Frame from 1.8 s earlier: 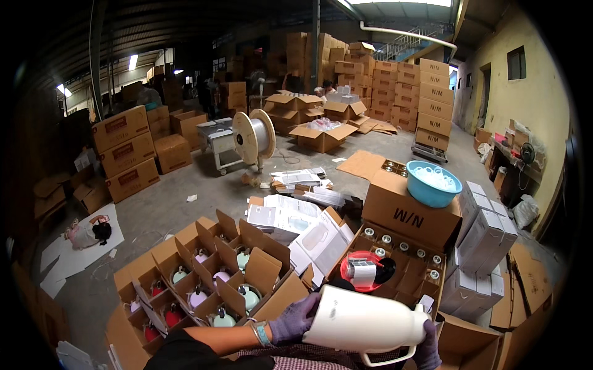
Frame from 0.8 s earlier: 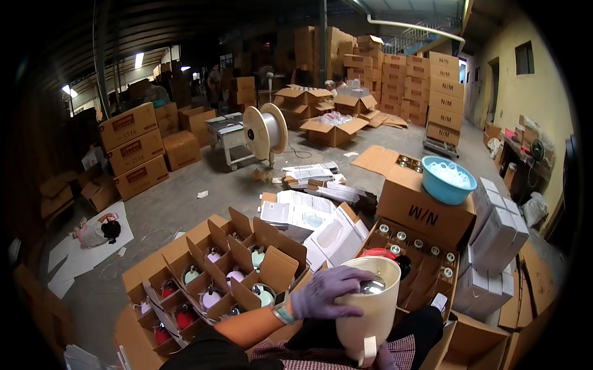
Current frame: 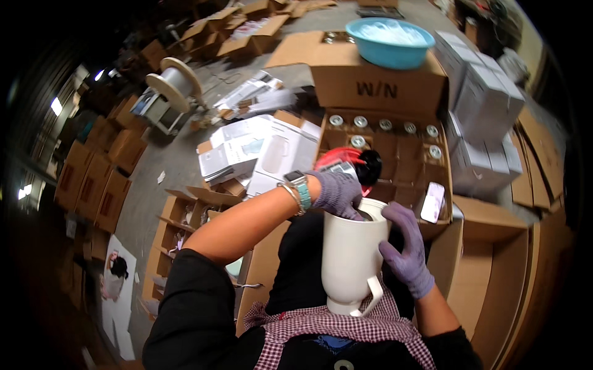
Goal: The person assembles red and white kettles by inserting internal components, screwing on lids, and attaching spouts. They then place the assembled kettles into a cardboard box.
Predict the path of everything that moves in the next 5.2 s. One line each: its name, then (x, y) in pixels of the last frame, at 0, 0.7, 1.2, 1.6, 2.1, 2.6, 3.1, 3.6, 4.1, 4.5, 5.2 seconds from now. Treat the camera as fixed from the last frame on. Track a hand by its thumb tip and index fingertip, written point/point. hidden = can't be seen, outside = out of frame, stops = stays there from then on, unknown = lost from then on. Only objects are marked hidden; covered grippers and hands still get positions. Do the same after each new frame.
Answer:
white kettle body: (354, 256) (356, 239) (353, 248) (352, 247) (361, 257) (338, 238) (365, 250) (350, 258) (352, 255) (352, 257) (356, 258)
black round base cap: (369, 166) (372, 167) (355, 202) (355, 201) (362, 208) (341, 206) (357, 216) (350, 212) (351, 207) (353, 212) (387, 143)
left hand: (357, 228)/(350, 209) (357, 200)/(369, 179) (333, 227)/(357, 191) (328, 207)/(346, 202) (381, 264)/(375, 219) (296, 186)/(325, 193) (377, 270)/(376, 226) (322, 177)/(341, 181) (336, 187)/(346, 189) (306, 206)/(334, 205) (359, 209)/(354, 172)
right hand: (378, 247)/(387, 214) (379, 164)/(386, 165) (389, 215)/(381, 191) (382, 201)/(369, 199) (373, 197)/(359, 202) (343, 240)/(345, 212) (370, 194)/(358, 199) (377, 250)/(391, 212) (386, 238)/(387, 204) (375, 231)/(373, 206) (398, 151)/(392, 150)

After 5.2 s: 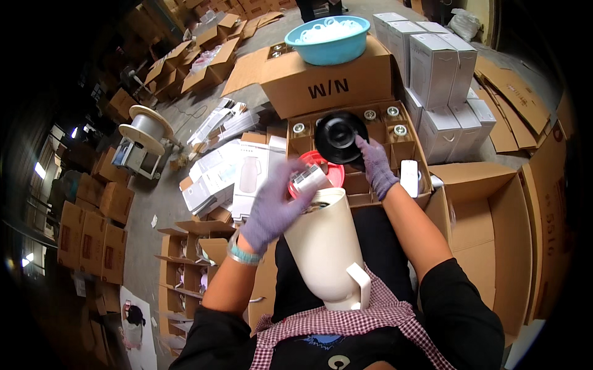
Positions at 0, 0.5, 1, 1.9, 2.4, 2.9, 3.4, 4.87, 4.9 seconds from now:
white kettle body: (327, 250) (303, 260) (276, 268) (284, 261) (283, 260) (271, 251) (277, 268) (285, 266) (285, 267)
black round base cap: (341, 137) (330, 165) stops
white kettle lid with chrome lever: hidden hidden (338, 252) (336, 250) (344, 283) (350, 313) (329, 341) (353, 262) (353, 262)
left hand: (315, 204)/(305, 172) (280, 278)/(271, 236) (230, 276)/(239, 264) (232, 277)/(242, 260) (235, 277)/(244, 260) (225, 267)/(240, 256) (224, 274)/(237, 257) (232, 279)/(237, 267) (233, 279)/(237, 267)
right hand: (353, 141)/(349, 142) (334, 169)/(342, 171) (337, 270)/(344, 226) (358, 258)/(354, 240) (351, 296)/(340, 273) (351, 326)/(333, 287) (338, 360)/(300, 328) (352, 289)/(363, 231) (352, 289)/(363, 231)

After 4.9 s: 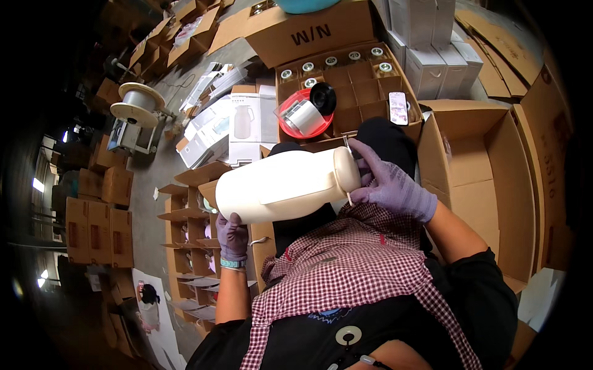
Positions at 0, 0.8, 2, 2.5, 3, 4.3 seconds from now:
white kettle body: (283, 187) (286, 181) (279, 178) (277, 181) (281, 179) (322, 158)
white kettle lid with chrome lever: (348, 170) (356, 154) (340, 161) (337, 162) (338, 165) hidden
left hand: (233, 212)/(238, 202) (243, 213)/(244, 204) (228, 192)/(241, 182) (227, 200)/(236, 189) (230, 198)/(240, 187) (339, 130)/(318, 130)
right hand: (351, 197)/(354, 140) (374, 153)/(363, 169) (357, 200)/(339, 193) (345, 183)/(333, 141) (342, 149)/(348, 166) (329, 100)/(339, 99)

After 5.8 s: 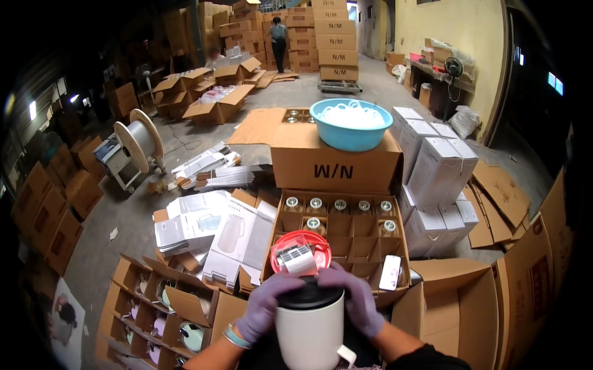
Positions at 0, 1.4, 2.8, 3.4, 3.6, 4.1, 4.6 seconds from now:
white kettle body: (310, 328) (319, 315) (344, 361) (333, 358) (339, 339) (330, 335) hidden
black round base cap: (309, 292) (320, 279) (378, 359) (354, 335) (352, 297) (346, 300) hidden
smartphone: (390, 273) (390, 273) (390, 273) (390, 273) (390, 273) (394, 267) (385, 246)
left hand: (284, 290)/(305, 278) outside/(321, 362) outside outside/(295, 368) outside/(301, 355) (309, 362)/(298, 320) unknown
right hand: (335, 296)/(318, 295) (339, 286)/(334, 276) outside/(349, 348) (348, 359)/(317, 311) (346, 303)/(333, 280) (383, 276)/(407, 271) (379, 261)/(399, 241)

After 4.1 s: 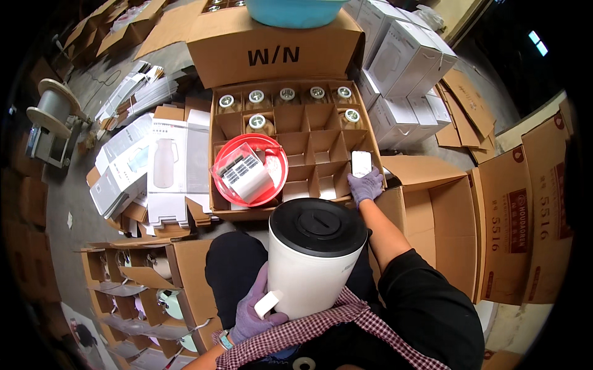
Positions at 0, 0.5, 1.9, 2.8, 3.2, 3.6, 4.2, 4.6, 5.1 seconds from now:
white kettle body: (309, 268) hidden (317, 266) (338, 303) (344, 311) (304, 259) stops
black round base cap: (319, 227) hidden (334, 234) (400, 310) (396, 329) (299, 231) (290, 224) stops
smartphone: (361, 165) (352, 144) hidden outside outside outside hidden hidden hidden
red-handled tool: (271, 151) (271, 151) (301, 117) (448, 268) (422, 333) (317, 135) hidden hidden hidden
roll of label stickers: (247, 178) (247, 178) (247, 178) (247, 178) (247, 178) (247, 178) (255, 171) (263, 184) (257, 179)
right hand: (349, 175)/(376, 168) (345, 160)/(368, 136) (293, 136)/(292, 128) (427, 281)/(430, 274) (416, 314)/(417, 309) (312, 152)/(318, 144) (264, 174)/(273, 150) (275, 191)/(266, 163) (261, 171)/(258, 163)

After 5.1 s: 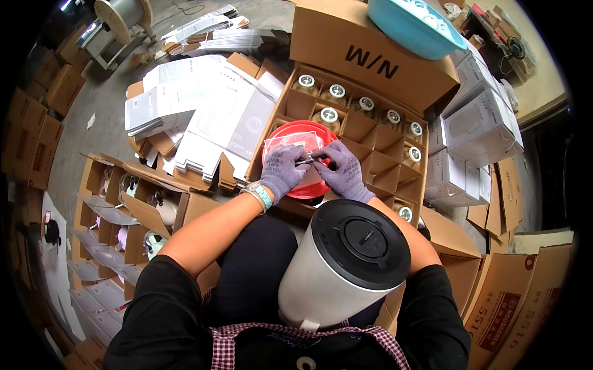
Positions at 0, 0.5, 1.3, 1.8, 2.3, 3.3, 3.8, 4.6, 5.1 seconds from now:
white kettle body: (334, 276) (334, 276) (334, 286) (327, 276) (278, 265) (314, 284) (314, 284) (319, 282) (324, 259)
black round base cap: (361, 242) (361, 242) (365, 254) (358, 243) (272, 170) (314, 219) (342, 251) (353, 263) hidden
roll of label stickers: (307, 170) (305, 169) (297, 158) stops
small label sticker: hidden (342, 164) (355, 234) hidden hidden hidden (342, 246) hidden hidden
clear plastic bag: hidden hidden hidden hidden (400, 269) (411, 107) (268, 88) (325, 199) (341, 203)
left hand: (306, 166)/(303, 159) (301, 184)/(304, 160) (338, 230)/(345, 218) (339, 225)/(355, 215) (247, 175)/(267, 167) (331, 310)/(362, 123) (267, 81)/(290, 85) (283, 260)/(275, 241) (290, 335)/(289, 298)
right hand: (316, 165)/(316, 156) (350, 169)/(349, 162) (359, 236)/(357, 218) (379, 212)/(378, 191) (386, 343)/(391, 344) (551, 143)/(553, 108) (290, 153)/(311, 80) (375, 297)/(374, 287) (320, 316)/(325, 314)

